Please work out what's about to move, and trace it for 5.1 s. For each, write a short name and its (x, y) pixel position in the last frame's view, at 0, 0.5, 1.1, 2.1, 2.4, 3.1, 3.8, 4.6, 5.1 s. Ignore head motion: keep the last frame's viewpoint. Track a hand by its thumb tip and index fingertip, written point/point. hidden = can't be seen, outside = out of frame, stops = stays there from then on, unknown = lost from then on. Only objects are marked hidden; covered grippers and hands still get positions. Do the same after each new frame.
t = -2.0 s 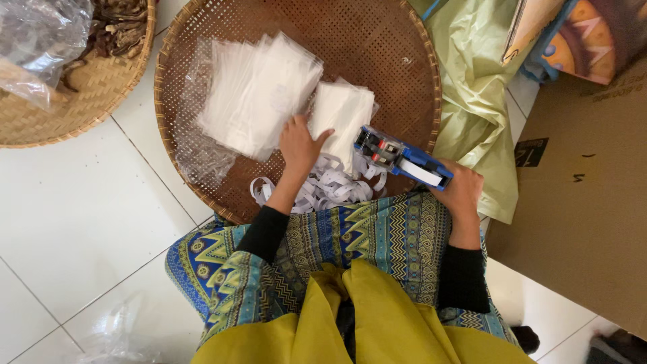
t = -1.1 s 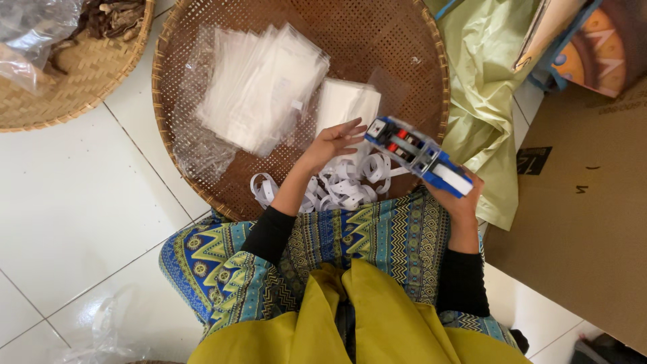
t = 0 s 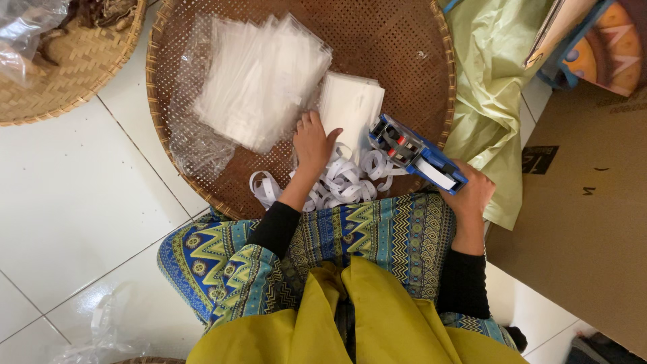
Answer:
blue price label gun: (416, 153) (417, 152) (419, 158) (412, 157) (414, 156) (413, 158) (411, 164) (429, 151) (413, 163)
clear plastic bag: (350, 111) (349, 112) (349, 107) (293, 71) stops
left hand: (339, 129)/(316, 115) (323, 118)/(318, 120) (326, 116)/(320, 116) (270, 90)/(268, 89) (283, 93)/(264, 80) (327, 116)/(321, 118) (344, 127)/(335, 134) stops

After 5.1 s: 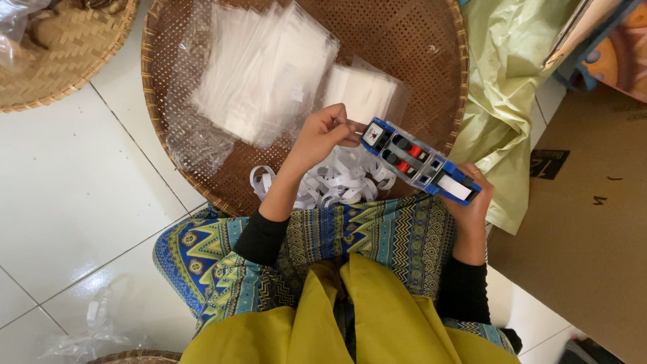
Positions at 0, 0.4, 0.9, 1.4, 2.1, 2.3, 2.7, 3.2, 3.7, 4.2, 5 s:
blue price label gun: (417, 160) (419, 155) (426, 132) (388, 124) (369, 122) (368, 122) (371, 122) (371, 124) (377, 119) (409, 121) (411, 148)
clear plastic bag: (368, 103) (353, 102) (347, 111) stops
left hand: (350, 124)/(341, 131) (336, 110)/(331, 113) (369, 135)/(360, 111) (413, 188)/(420, 171) (396, 158)/(411, 146) (409, 161)/(419, 149) (409, 170)/(413, 155) (409, 167)/(408, 162) (427, 182)/(423, 154) (373, 118)/(368, 93) (330, 109)/(304, 96)
right hand: (438, 183)/(448, 168) (439, 178)/(452, 167) (415, 171)/(441, 157) (397, 159)/(411, 150) (384, 156)/(403, 139) (386, 155)/(399, 147) (395, 154)/(403, 145) (390, 157)/(406, 142) (390, 157)/(404, 147) (396, 163)/(418, 143) (410, 174)/(425, 150)

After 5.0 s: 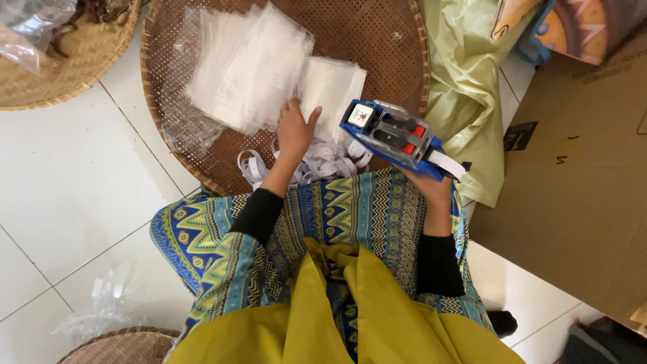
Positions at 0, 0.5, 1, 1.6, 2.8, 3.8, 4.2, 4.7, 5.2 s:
blue price label gun: (399, 140) (398, 147) (384, 155) (405, 132) (398, 134) (374, 140) stops
clear plastic bag: (328, 95) (333, 90) (346, 92) (281, 59) hidden hidden hidden hidden hidden
left hand: (322, 109)/(297, 99) (318, 116)/(316, 110) (323, 128)/(318, 129) (272, 82)/(251, 65) (321, 93)/(309, 82) (403, 193)/(412, 170) (408, 177)/(424, 172) (414, 192)/(418, 185) (421, 176)/(426, 168)
right hand: (399, 164)/(413, 141) (408, 169)/(419, 158) (410, 170)/(416, 149) (409, 160)/(424, 148) (403, 157)/(424, 152) (409, 158)/(412, 145) (405, 163)/(411, 148) (414, 157)/(411, 148) (412, 157)/(413, 155)

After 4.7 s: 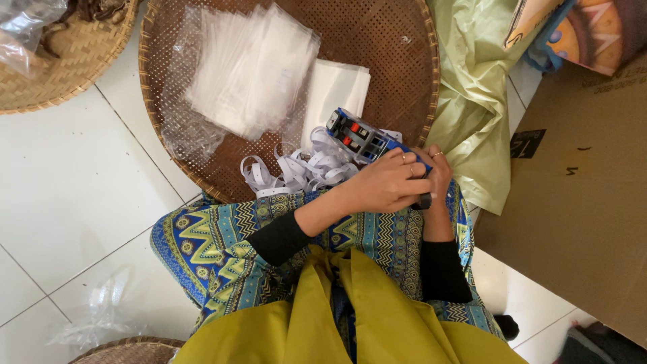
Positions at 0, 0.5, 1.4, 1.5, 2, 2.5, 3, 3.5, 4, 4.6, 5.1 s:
blue price label gun: (374, 148) (375, 144) (435, 121) (442, 128) (432, 134) (420, 137) (405, 147) (402, 146) (446, 133) (434, 132) (421, 133)
tangle of white label backing strip: (307, 167) (307, 167) (307, 167) (307, 167) (307, 167) (307, 167) (307, 167) (307, 167) (317, 167) (323, 167) (323, 167)
clear plastic bag: (336, 98) (336, 98) (336, 98) (336, 98) (336, 98) (343, 104) (350, 95) (290, 50) (281, 57) stops
left hand: (419, 197)/(423, 191) (426, 182)/(432, 174) (466, 207)/(486, 194) (413, 184)/(416, 179) (322, 117)/(309, 115) (315, 114)/(315, 113) (334, 126)/(326, 132) (268, 79)/(259, 74) (349, 139)/(347, 136) (329, 110)/(304, 106) (316, 106)/(308, 107)
right hand: (416, 160)/(413, 151) (415, 159)/(415, 157) (427, 168)/(444, 147) (425, 169)/(445, 146) (414, 169)/(437, 144) (412, 169)/(434, 146) (412, 167)/(433, 150) (414, 166)/(428, 152) (416, 167)/(446, 147) (418, 156)/(444, 137) (414, 159)/(433, 144)

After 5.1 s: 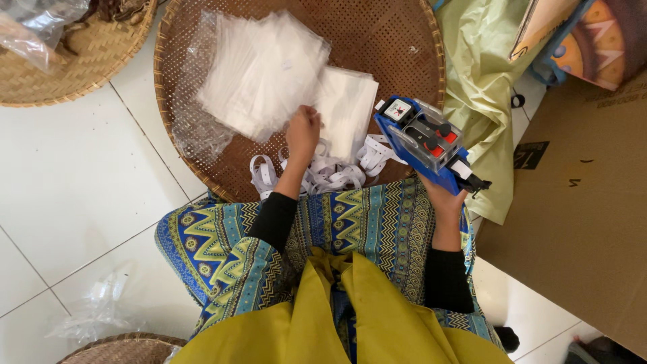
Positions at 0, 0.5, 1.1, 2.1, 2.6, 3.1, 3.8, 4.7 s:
blue price label gun: (425, 142) (423, 147) (390, 165) (423, 150) (413, 140) (398, 131) (394, 139) (423, 131)
clear plastic bag: (345, 106) (343, 103) (353, 103) (292, 68) (292, 68) (292, 68) (292, 68) hidden
clear plastic bag: hidden hidden hidden (348, 107) (345, 105) (341, 102) (361, 76) (287, 64)
left hand: (322, 112)/(314, 113) (326, 117)/(327, 113) (328, 129)/(322, 132) (341, 117)/(312, 99) (329, 106)/(312, 104) (321, 100)/(315, 105) (330, 90)/(333, 98) (263, 66)/(255, 58)
right hand: (418, 168)/(437, 153) (416, 170)/(436, 153) (416, 177)/(423, 163) (450, 169)/(438, 152) (412, 162)/(431, 146) (403, 153)/(416, 147) (403, 157)/(417, 145) (410, 162)/(426, 148)

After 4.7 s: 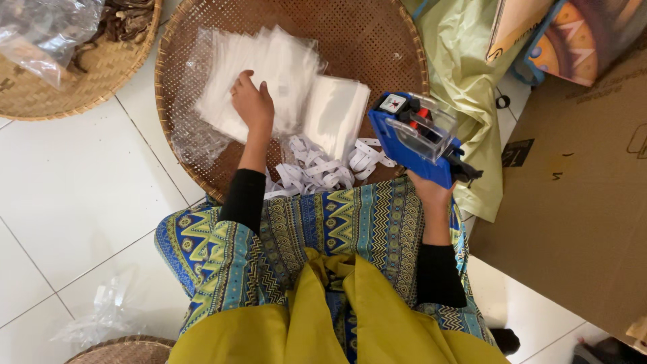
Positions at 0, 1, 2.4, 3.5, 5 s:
blue price label gun: (419, 136) (401, 138) (409, 143) (404, 144) (390, 138)
clear plastic bag: (336, 113) (328, 117) (290, 77) hidden hidden
clear plastic bag: hidden hidden hidden (330, 112) (335, 79)
left hand: (260, 79)/(252, 71) (317, 109)/(307, 113) (327, 122)/(297, 104) (326, 121)/(297, 108) (319, 98)/(311, 100)
right hand: (407, 167)/(422, 153) (406, 159)/(408, 143) (405, 167)/(419, 152) (404, 165)/(423, 157) (401, 160)/(417, 152)

